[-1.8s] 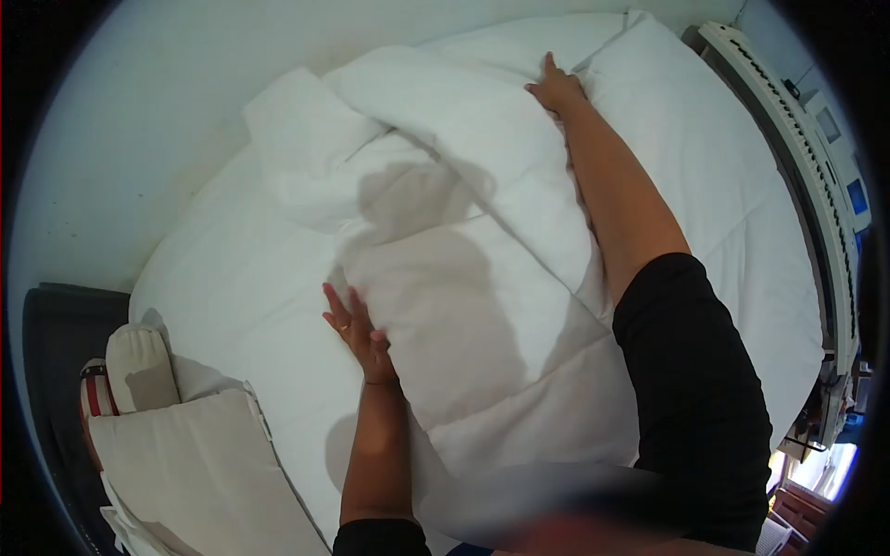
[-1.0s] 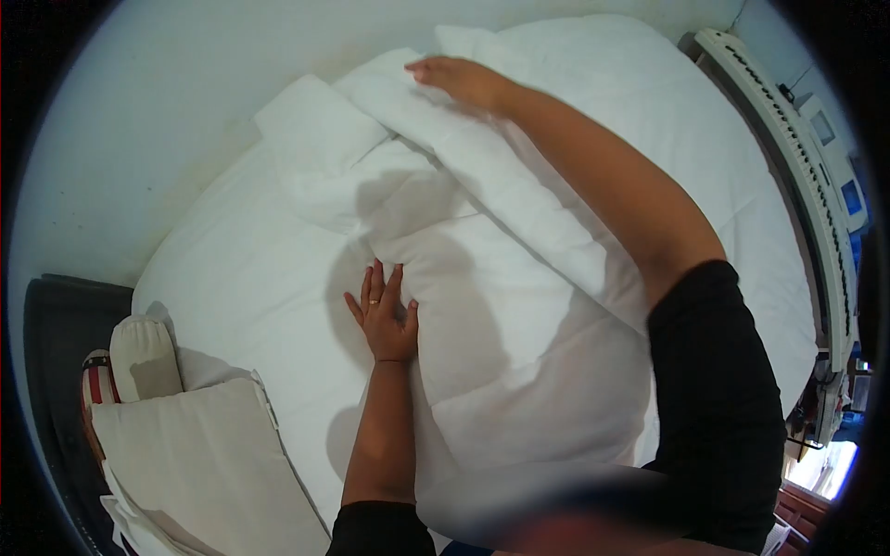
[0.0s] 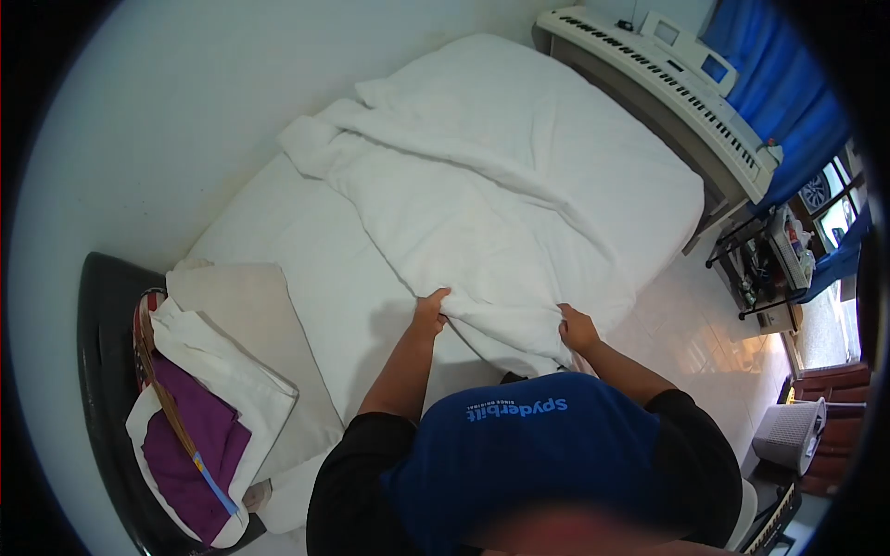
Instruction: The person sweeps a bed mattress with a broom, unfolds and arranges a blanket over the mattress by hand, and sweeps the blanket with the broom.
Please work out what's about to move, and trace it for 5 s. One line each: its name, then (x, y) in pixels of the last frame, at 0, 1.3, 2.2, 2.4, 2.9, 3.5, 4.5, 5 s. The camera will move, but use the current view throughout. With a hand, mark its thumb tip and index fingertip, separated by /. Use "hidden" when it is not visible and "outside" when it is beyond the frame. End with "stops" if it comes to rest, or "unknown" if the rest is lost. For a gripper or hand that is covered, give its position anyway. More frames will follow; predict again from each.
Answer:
white quilted blanket: (466, 222) (462, 224) (456, 248) (459, 242) (461, 253) (462, 240) (434, 214) (428, 214)
left hand: (448, 290)/(438, 285) (401, 412)/(394, 400) (344, 400)/(348, 392) (365, 403)/(373, 398) (286, 355)/(300, 343) (341, 415)/(342, 434) (292, 229)/(278, 226) (276, 189)/(257, 179)
right hand: (564, 325)/(562, 303) (548, 309)/(552, 286) (554, 396)/(545, 359) (588, 396)/(582, 375) (552, 440)/(533, 429) (517, 431)/(512, 426) (435, 224)/(424, 215) (426, 221)/(416, 212)

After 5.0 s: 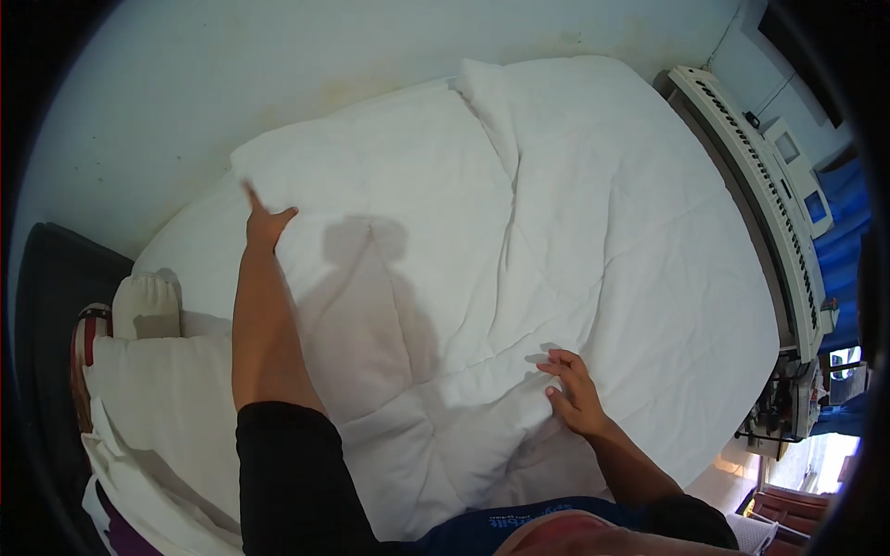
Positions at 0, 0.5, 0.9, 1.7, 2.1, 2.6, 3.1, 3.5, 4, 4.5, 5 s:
white quilted blanket: (494, 278) (469, 282) (470, 284) (486, 273) (525, 278) stops
stick broom with blue handle: (81, 396) (81, 396) (81, 396) (81, 396) (81, 396) (81, 396) (81, 396) (81, 396) (141, 466) (354, 451) (544, 485)
left hand: (286, 206)/(256, 179) (207, 195)/(195, 170) (243, 235)/(210, 227) (236, 268)/(226, 249) (353, 329)/(343, 292) (504, 523)/(502, 490) outside/(498, 535) outside outside outside outside
right hand: (555, 386)/(545, 366) (548, 368)/(540, 347) (524, 363)/(528, 325) (492, 316)/(490, 304) (491, 328)/(495, 304) (617, 517)/(617, 502) (601, 543)/(596, 532) outside/(583, 551) outside outside outside

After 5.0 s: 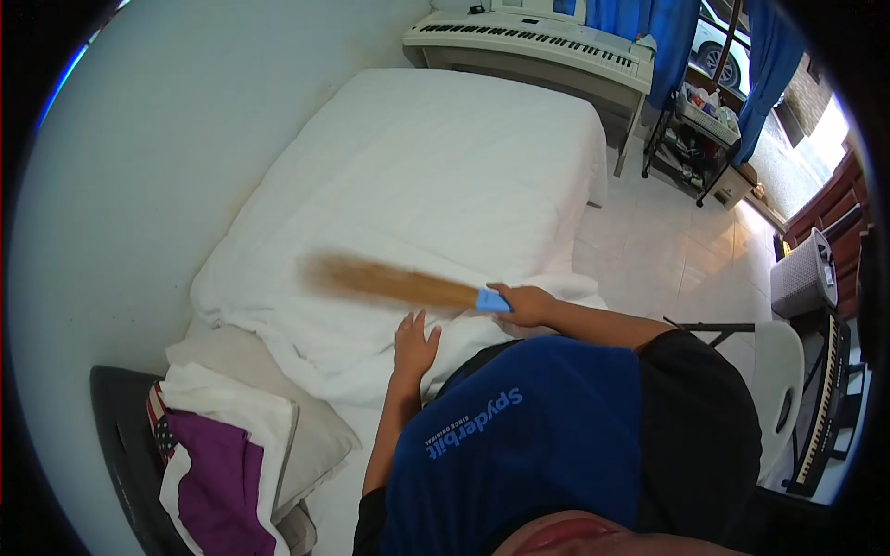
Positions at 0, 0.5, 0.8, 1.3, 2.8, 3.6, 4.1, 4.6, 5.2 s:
stick broom with blue handle: (417, 289) (636, 167) (478, 259) (564, 120) (422, 110) (336, 165) (399, 87) (531, 88) (636, 241)
left hand: (436, 333)/(428, 321) (449, 344)/(434, 345) (450, 350)/(432, 345) (444, 345)/(424, 337) (381, 255)/(356, 259) stops
right hand: (501, 315)/(495, 283) (632, 212)/(638, 197) (578, 251)/(565, 239) (596, 178)/(596, 159) (454, 144)/(451, 130) (385, 133)/(373, 127) (419, 103)/(417, 93) (552, 125)/(555, 114) (620, 266)/(635, 260)

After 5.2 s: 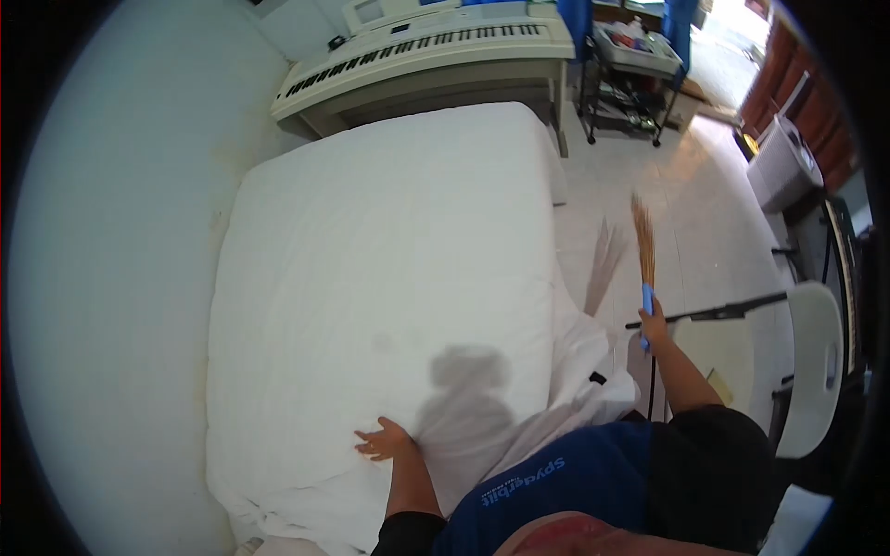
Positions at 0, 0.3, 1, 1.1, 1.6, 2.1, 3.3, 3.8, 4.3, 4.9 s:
white quilted blanket: (389, 306) (389, 306) (389, 306) (389, 306) (389, 306) (389, 306) (389, 480) (389, 359) (417, 314) (436, 314)
stick broom with blue handle: (647, 267) (676, 202) (649, 260) (567, 315) (602, 300) outside stops
left hand: (380, 422)/(355, 433) (515, 448)/(474, 425) (532, 460)/(502, 433) (536, 476)/(520, 454) outside/(503, 534) outside (353, 540)/(357, 528) (283, 317)/(254, 331) (480, 289)/(462, 261) (496, 420)/(471, 403)
right hand: (639, 307)/(652, 289) (638, 270)/(658, 254) (595, 350)/(594, 351) (573, 395)/(573, 397) (563, 440)/(559, 414) outside (588, 535)/(562, 538) (629, 385)/(609, 364) (611, 251)/(608, 237) (616, 219)/(611, 191)

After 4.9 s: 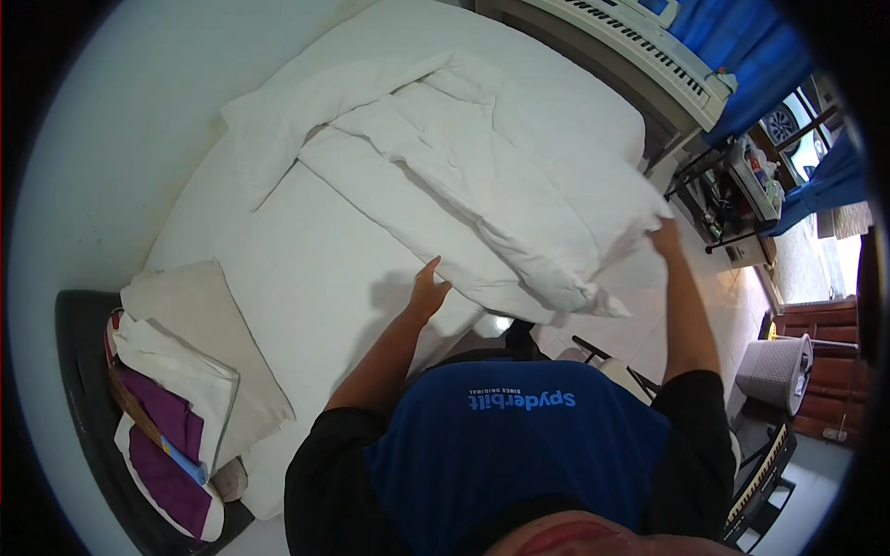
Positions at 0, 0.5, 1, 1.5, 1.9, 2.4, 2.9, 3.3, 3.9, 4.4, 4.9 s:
white quilted blanket: (466, 181) (452, 176) (450, 176) (435, 176) (391, 174) (357, 134) (333, 134) (352, 129) (371, 119) (417, 144) (411, 131)
left hand: (446, 284)/(440, 256) (458, 275)/(445, 272) (456, 298)/(455, 300) (406, 313)/(410, 302) (378, 315)/(367, 292) (341, 223)/(318, 217) (332, 215)/(310, 210) (334, 219)/(314, 216) (333, 218)/(312, 210) (329, 215)/(309, 209) (434, 256)/(426, 238)
right hand: (641, 234)/(653, 216) (527, 280)/(549, 249) (504, 312)/(509, 286) (502, 357)/(500, 349) (472, 334)/(466, 326) (402, 205)/(386, 196) (309, 116)/(298, 113) (360, 45)/(366, 38) (469, 107)/(462, 90) (596, 160)/(610, 152) (487, 250)/(495, 214)

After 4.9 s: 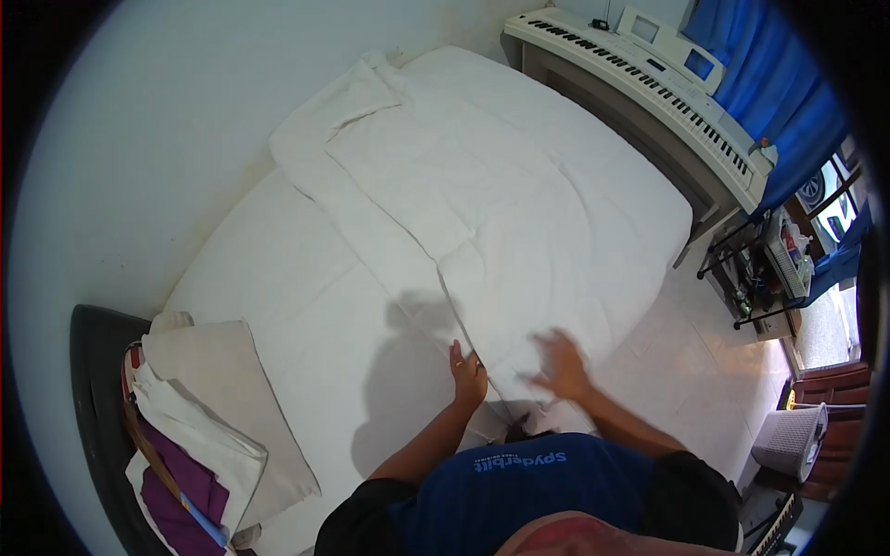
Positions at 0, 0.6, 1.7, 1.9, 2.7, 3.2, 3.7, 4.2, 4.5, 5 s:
white quilted blanket: (466, 229) (477, 220) (524, 222) (531, 235) (489, 219) (489, 219) (489, 219) (575, 191) (579, 202) (617, 220)
left hand: (478, 363)/(471, 344) (464, 377)/(461, 350) (480, 387)/(465, 361) (475, 396)/(462, 368) (495, 413)/(499, 394) (594, 328)/(597, 306) (605, 334)/(597, 297) (597, 306)/(587, 310) (633, 293)/(610, 311) (633, 312)/(625, 318)
right hand: (536, 373)/(548, 336) (606, 329)/(586, 319) (707, 303)/(708, 304) (732, 346)/(734, 349) (623, 422)/(623, 409) (678, 338)/(674, 328) (674, 273)/(668, 253) (685, 214)/(683, 200) (675, 207)/(671, 209) (711, 167)/(708, 168)

